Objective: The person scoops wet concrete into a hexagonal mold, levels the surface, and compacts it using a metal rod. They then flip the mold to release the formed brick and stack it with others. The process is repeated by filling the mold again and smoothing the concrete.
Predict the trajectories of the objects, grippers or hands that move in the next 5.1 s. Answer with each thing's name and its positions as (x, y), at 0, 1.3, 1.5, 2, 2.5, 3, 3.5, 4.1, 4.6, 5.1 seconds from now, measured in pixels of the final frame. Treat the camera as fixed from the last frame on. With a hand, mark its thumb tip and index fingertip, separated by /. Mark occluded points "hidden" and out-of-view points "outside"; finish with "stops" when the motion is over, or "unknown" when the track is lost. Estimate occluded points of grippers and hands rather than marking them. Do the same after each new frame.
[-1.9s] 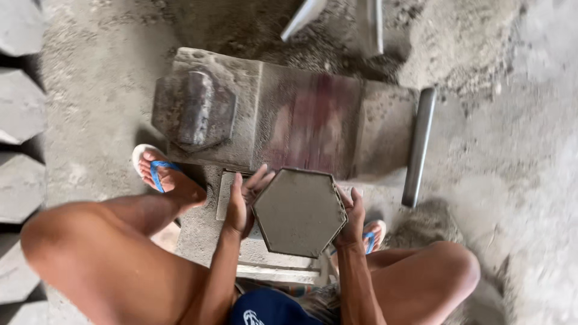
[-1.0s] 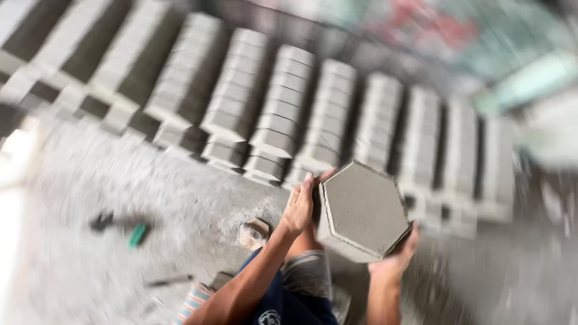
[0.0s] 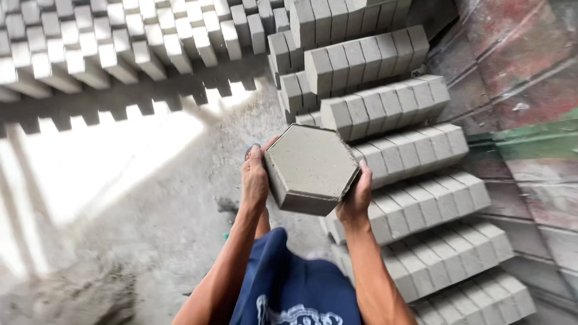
fresh hexagonal concrete brick: (312, 170) (337, 19) (340, 28) (342, 22) (339, 23) (346, 18) (346, 18) hidden hidden hidden
black hexagonal base plate: hidden hidden hidden (337, 5) (334, 4) outside (271, 124) outside outside outside
left hand: (260, 148)/(278, 138) outside outside outside outside outside (304, 71)/(301, 88) outside outside outside
right hand: (359, 160)/(344, 152) outside (371, 1)/(359, 19) outside/(362, 12) (351, 16)/(349, 27) outside (265, 128)/(273, 140) outside outside outside

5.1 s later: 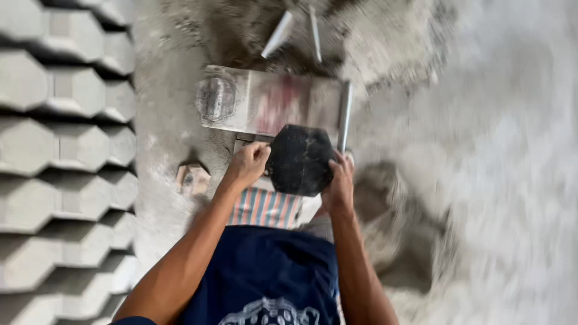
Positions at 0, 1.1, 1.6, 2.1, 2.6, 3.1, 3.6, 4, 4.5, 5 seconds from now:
black hexagonal base plate: (301, 161) (284, 105) stops
steel hexagonal mold with handles: (280, 160) (280, 160) (280, 160) (280, 160) (285, 170) (280, 168) (283, 103) stops
flat metal scraper plate: (278, 34) (278, 34) (278, 34) (278, 34) (278, 34) (278, 34) (278, 34) (278, 34) (286, 30) outside
flat metal scraper plate: (314, 34) (314, 34) (314, 34) (314, 34) (314, 34) (314, 34) (314, 34) (314, 34) (319, 26) outside
left hand: (274, 150)/(274, 150) (265, 104)/(260, 100) (257, 112)/(257, 105) (256, 156)/(256, 150) (251, 154)/(248, 159) (241, 155)/(237, 161) (240, 95)/(236, 94) (254, 86)/(249, 93) (285, 27)/(281, 29) outside
right hand: (334, 165)/(343, 150) (302, 114)/(309, 105) (307, 117)/(307, 116) (310, 162)/(310, 154) (318, 164)/(319, 167) (320, 161)/(316, 168) (325, 97)/(320, 101) (325, 93)/(324, 101) (319, 27)/(321, 28) outside/(342, 4)

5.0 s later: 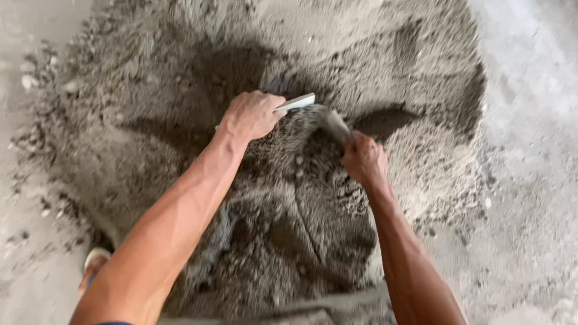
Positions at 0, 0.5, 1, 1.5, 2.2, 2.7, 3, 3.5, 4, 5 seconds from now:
flat metal scraper plate: (284, 107) (210, 215) (225, 229) (198, 268) outside outside outside (213, 219) (174, 286) outside
flat metal scraper plate: (340, 132) (330, 209) (315, 214) (343, 234) outside outside outside (250, 278) (241, 320) outside
left hand: (282, 119)/(287, 114) (208, 246)/(204, 244) (221, 259)/(218, 248) outside outside outside outside (201, 283)/(194, 257) outside outside
right hand: (344, 146)/(350, 158) (336, 236)/(338, 244) (310, 239)/(315, 233) (341, 306)/(344, 275) outside outside outside (269, 308)/(273, 300) outside outside

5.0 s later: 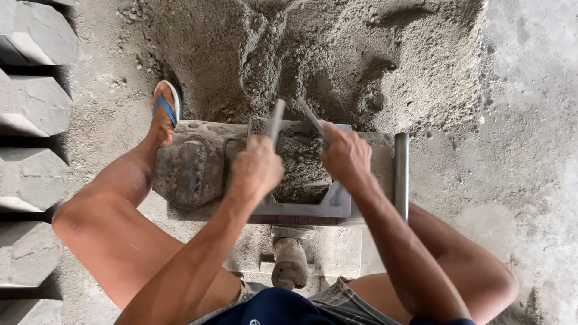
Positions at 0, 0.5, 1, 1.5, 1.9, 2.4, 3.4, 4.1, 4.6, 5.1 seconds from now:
flat metal scraper plate: (274, 131) (295, 138) (280, 118) (278, 68) (274, 133) (317, 150) (304, 74) stops
flat metal scraper plate: (315, 124) (320, 141) (355, 186) (334, 146) (332, 137) (307, 189) (347, 78) stops
wooden hexagonal tamper with handle: (199, 232) (199, 232) (199, 232) (199, 232) (199, 232) (199, 232) (199, 232) (169, 272) (153, 292) (87, 234)
left hand: (274, 162)/(270, 151) (284, 169)/(287, 157) (277, 146)/(277, 132) (265, 92)/(270, 86) (274, 170)/(269, 152) (299, 155)/(317, 148) (290, 83)/(282, 76) (196, 127)/(191, 126) (159, 273)/(140, 265) (82, 227)/(67, 213)
right hand: (330, 153)/(318, 149) (333, 181)/(333, 156) (360, 195)/(354, 204) (357, 156)/(351, 165) (342, 167)/(336, 157) (334, 191)/(331, 196) (352, 96)/(363, 95) (349, 143)/(353, 158) (99, 251)/(110, 252) (171, 172)/(170, 182)

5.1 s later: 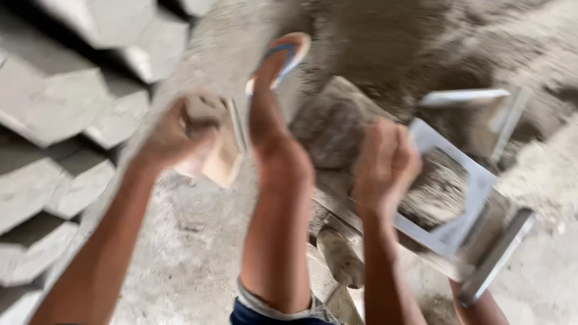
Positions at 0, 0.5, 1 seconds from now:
steel hexagonal mold with handles: (435, 188) (420, 188) (475, 192)
wooden hexagonal tamper with handle: (211, 140) (532, 180) (508, 197)
left hand: (233, 135)/(221, 113) (519, 188)/(491, 137) (509, 226)/(492, 185)
right hand: (384, 136)/(367, 143) (489, 217)/(477, 212) (498, 242)/(512, 245)

